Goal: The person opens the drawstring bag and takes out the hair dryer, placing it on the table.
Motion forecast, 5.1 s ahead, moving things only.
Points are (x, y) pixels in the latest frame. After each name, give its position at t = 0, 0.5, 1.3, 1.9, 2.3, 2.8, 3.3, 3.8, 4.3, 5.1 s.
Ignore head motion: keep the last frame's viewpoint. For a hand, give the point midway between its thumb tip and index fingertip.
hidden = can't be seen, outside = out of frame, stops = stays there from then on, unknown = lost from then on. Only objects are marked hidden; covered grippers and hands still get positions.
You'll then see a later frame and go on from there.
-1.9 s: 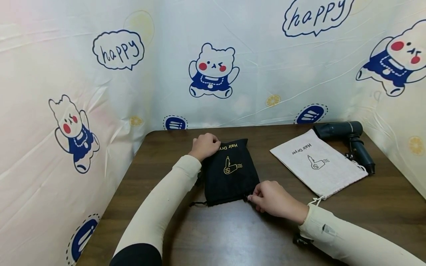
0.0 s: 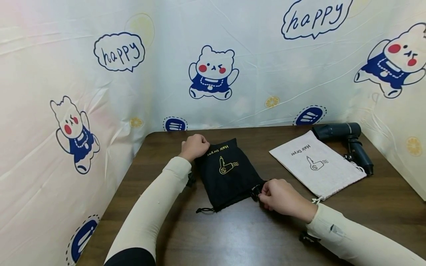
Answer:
black drawstring bag: (228, 174) (225, 174) (224, 174) (223, 174) (222, 173) (220, 172) (219, 171) stops
left hand: (198, 146) (196, 147) (201, 150) (196, 150) (194, 149) (189, 149) (189, 149) (188, 149) stops
right hand: (257, 199) (259, 199) (257, 197) (259, 198) (260, 200) (262, 201) (264, 203) (265, 203) (267, 204) (271, 208)

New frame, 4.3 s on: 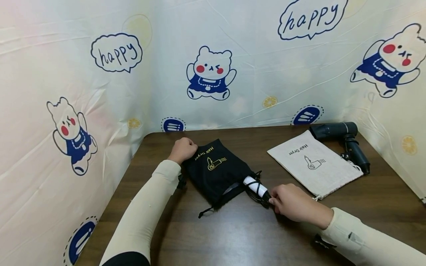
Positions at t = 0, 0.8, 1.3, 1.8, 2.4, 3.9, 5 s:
white hair dryer with black cord: (254, 185) (252, 185) (249, 183) (245, 181) (242, 179) (240, 180) (241, 182)
left hand: (185, 149) (183, 149) (181, 149) (178, 151) (183, 149) (181, 154) (181, 159)
right hand: (265, 203) (269, 208) (271, 210) (271, 212) (272, 212) (276, 215) (279, 219)

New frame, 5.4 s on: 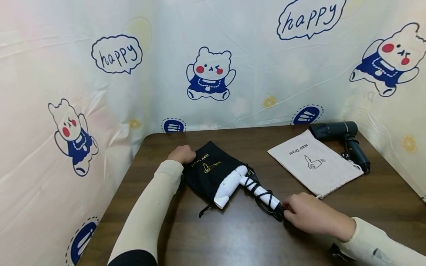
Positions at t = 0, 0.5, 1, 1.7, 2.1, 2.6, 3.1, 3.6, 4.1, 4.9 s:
white hair dryer with black cord: (241, 183) (241, 183) (241, 184) (242, 185) (243, 186) (243, 185) (244, 186) (245, 186) (248, 188) (252, 190)
right hand: (278, 215) (261, 203) (263, 204) (266, 207) (266, 208) (267, 208) (267, 210) (270, 211) (274, 212) (282, 214)

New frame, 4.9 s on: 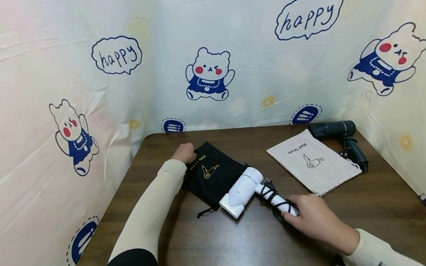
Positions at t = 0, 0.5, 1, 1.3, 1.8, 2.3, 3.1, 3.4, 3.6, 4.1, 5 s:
white hair dryer with black cord: (252, 189) (257, 184) (256, 172) (253, 165) (250, 157) (248, 150) (248, 146) (248, 143) (247, 141) stops
left hand: (187, 156) (190, 158) (192, 162) (193, 166) stops
right hand: (281, 212) (287, 209) (284, 197) (280, 189) (272, 180) (268, 172) (263, 165) (262, 163) (260, 162) (256, 161) (256, 162)

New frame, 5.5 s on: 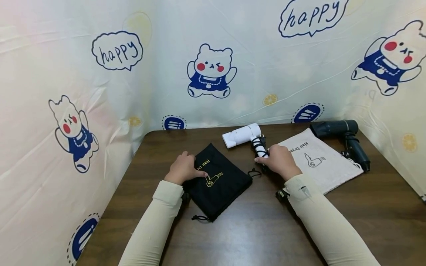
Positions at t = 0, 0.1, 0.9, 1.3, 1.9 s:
black drawstring bag: (216, 182) (216, 182) (216, 182) (217, 182) (230, 193)
left hand: (194, 168) (194, 169) (194, 168) (195, 168) (211, 175)

